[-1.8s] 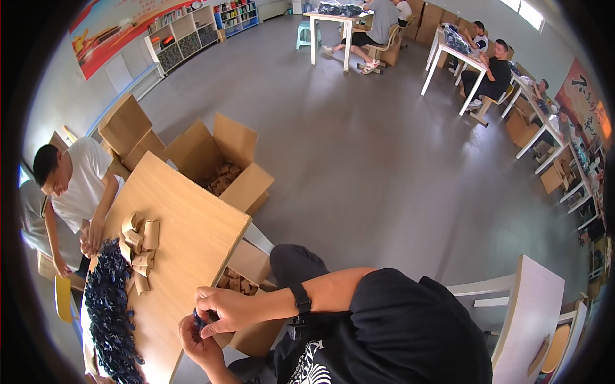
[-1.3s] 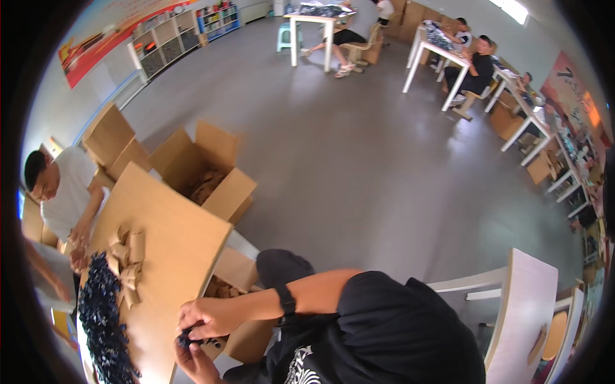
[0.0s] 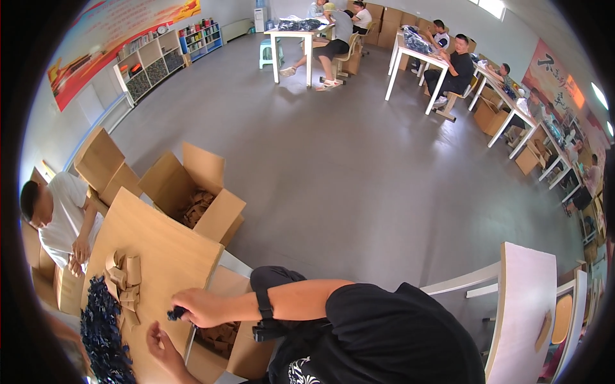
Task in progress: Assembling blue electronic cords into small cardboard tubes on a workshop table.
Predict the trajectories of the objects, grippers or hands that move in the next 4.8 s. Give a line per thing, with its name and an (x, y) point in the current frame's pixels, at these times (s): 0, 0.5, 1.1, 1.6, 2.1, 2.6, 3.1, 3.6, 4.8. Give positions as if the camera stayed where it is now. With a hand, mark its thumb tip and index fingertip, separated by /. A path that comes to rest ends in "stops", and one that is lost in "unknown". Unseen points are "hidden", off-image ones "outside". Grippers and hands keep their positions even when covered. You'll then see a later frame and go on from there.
coiled blue cord: (177, 313) (175, 294) (175, 304) (149, 303) (147, 319) (152, 314) (151, 320) (164, 337) (169, 330)
small brown cardboard sleeve: hidden hidden (139, 339) (169, 323) (170, 327) (175, 321) (176, 324) (174, 327) (176, 329)
left hand: (163, 333)/(151, 323) (150, 318)/(128, 305) (149, 344)/(134, 332) (179, 320)/(172, 314) (182, 324)/(172, 316) (183, 320)/(170, 318) (185, 320)/(169, 313) (184, 323)/(168, 316) (186, 327)/(175, 315)
right hand: (186, 318)/(177, 310) (180, 303)/(168, 291) (178, 314)/(172, 306) (152, 309)/(143, 299) (149, 325)/(138, 317) (154, 320)/(144, 312) (150, 324)/(143, 316) (166, 337)/(159, 335) (167, 335)/(158, 334)

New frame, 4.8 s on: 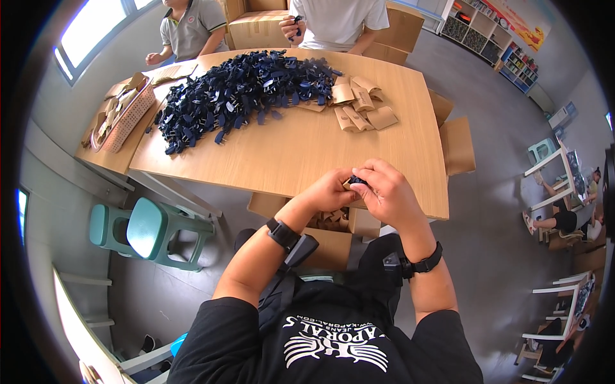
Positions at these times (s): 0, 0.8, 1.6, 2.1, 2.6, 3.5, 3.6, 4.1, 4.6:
small brown cardboard sleeve: (349, 184) (351, 183) (350, 174) (351, 179) (353, 182) (346, 210) (344, 216) (316, 213) hidden
left hand: (358, 196)/(366, 182) (361, 192)/(368, 175) (357, 183)/(364, 181) (349, 172)/(366, 174) (348, 173)/(364, 174) (356, 225)/(358, 197) (353, 232)/(356, 208) (307, 208)/(314, 210) (309, 152)/(313, 143)
right hand: (360, 184)/(359, 174) (351, 190)/(358, 184) (358, 181)/(359, 176) (364, 181)/(369, 179) (360, 179)/(360, 175) (349, 223)/(346, 205) (343, 233)/(343, 211) (376, 243)/(384, 206) (410, 245)/(410, 226)

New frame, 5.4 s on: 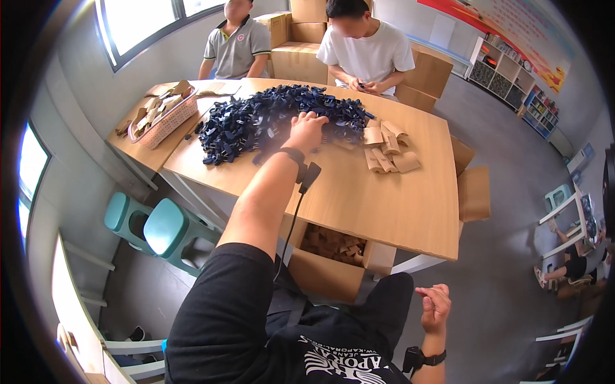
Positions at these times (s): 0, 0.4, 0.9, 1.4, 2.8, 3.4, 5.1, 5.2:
coiled blue cord: hidden (302, 110) (340, 132) (367, 272) (380, 256) (376, 250) (408, 262) (408, 261)
left hand: (320, 134)/(325, 123) (313, 109)/(312, 106) (333, 136)/(337, 125) (354, 263)/(367, 268) (369, 262)/(366, 252) (373, 263)/(371, 247) (376, 165)/(360, 150) (375, 163)/(360, 149)
right hand: (425, 296)/(422, 292) (418, 289)/(414, 287) (399, 269)/(399, 262) (369, 253)/(358, 254) (377, 262)/(386, 254) (378, 256)/(378, 242) (407, 265)/(411, 254) (407, 265)/(411, 253)

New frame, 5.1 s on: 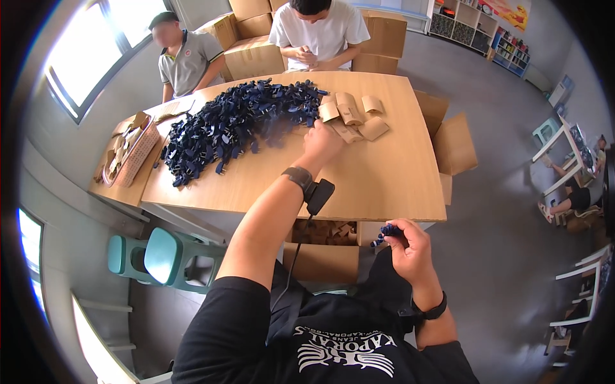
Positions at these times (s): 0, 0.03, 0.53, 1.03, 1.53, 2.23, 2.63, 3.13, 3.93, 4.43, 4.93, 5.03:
coiled blue cord: (389, 232) (389, 231) (394, 218) (400, 190) (394, 200) (393, 205) (370, 218) (360, 203) (347, 196) (348, 192) hidden hidden
small brown cardboard sleeve: (338, 131) (338, 129) (334, 148) (343, 185) (349, 207) (343, 215) (346, 215) (347, 205) (337, 198) (340, 195) stops
left hand: (340, 138)/(320, 127) (338, 136)/(320, 126) (333, 166)/(331, 149) (347, 193)/(343, 179) (372, 223)/(369, 199) (372, 230)/(369, 205) (372, 232)/(372, 206) (363, 221)/(368, 202) (362, 210)/(363, 200) stops
right hand: (389, 235)/(390, 223) (389, 235)/(390, 222) (390, 224)/(393, 207) (396, 196)/(407, 176) (390, 206)/(407, 190) (391, 211)/(408, 200) (380, 218)/(375, 211) (364, 208)/(364, 198) (351, 206)/(354, 197) (350, 201)/(350, 191) stops

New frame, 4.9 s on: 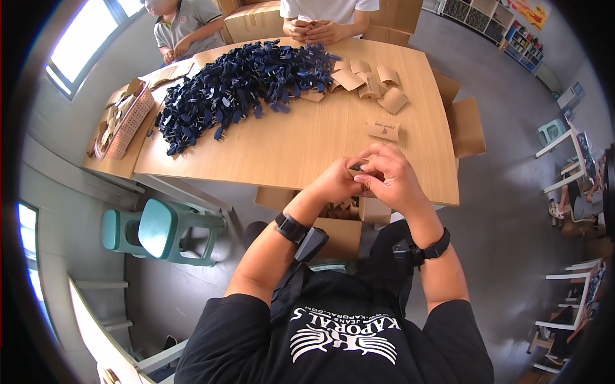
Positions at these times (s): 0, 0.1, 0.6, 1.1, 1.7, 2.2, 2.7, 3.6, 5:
small brown cardboard sleeve: (357, 170) (356, 169) (359, 167) (356, 170) (366, 168) (368, 168) (365, 166) (367, 166) (372, 209)
left hand: (374, 186)/(375, 179) (373, 184)/(374, 178) (373, 180)/(377, 172) (371, 186)/(373, 180) (371, 179)/(377, 175) (376, 178)/(379, 170) (373, 176)/(375, 170) (365, 169)/(384, 168) (376, 214)/(382, 184)
right hand: (362, 178)/(367, 172) (359, 178)/(364, 173) (363, 177)/(366, 172) (357, 179)/(364, 175) (365, 175)/(376, 171) (369, 177)/(378, 171) (367, 177)/(374, 173) (377, 178)/(377, 175) (366, 212)/(365, 196)

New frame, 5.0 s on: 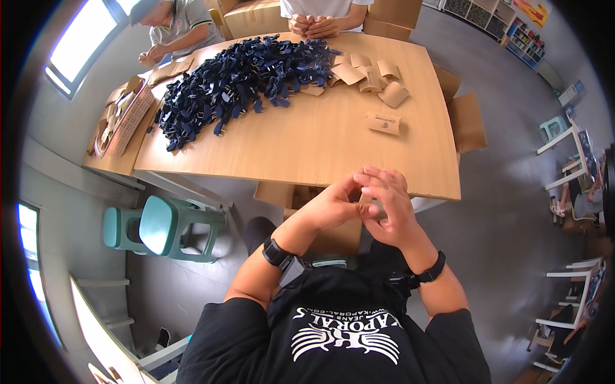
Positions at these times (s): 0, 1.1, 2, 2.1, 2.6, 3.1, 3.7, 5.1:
small brown cardboard sleeve: (312, 90) (312, 90) (326, 115) (316, 126) (302, 133) (295, 128) (279, 142) (312, 199)
coiled blue cord: hidden hidden hidden hidden hidden (334, 63) (349, 114) (359, 194)
left hand: (376, 209)/(382, 179) (316, 122)/(317, 106) (317, 124)/(327, 108) (313, 135)/(320, 116) (320, 141)/(313, 128) (320, 136)/(312, 125) (316, 146)/(309, 134) (346, 201)/(339, 178)
right hand: (366, 207)/(365, 191) (398, 187)/(403, 171) (391, 177)/(394, 170) (386, 168)/(387, 165) (334, 95)/(330, 81) (326, 62)/(329, 58) (347, 112)/(357, 108) (370, 217)/(366, 192)

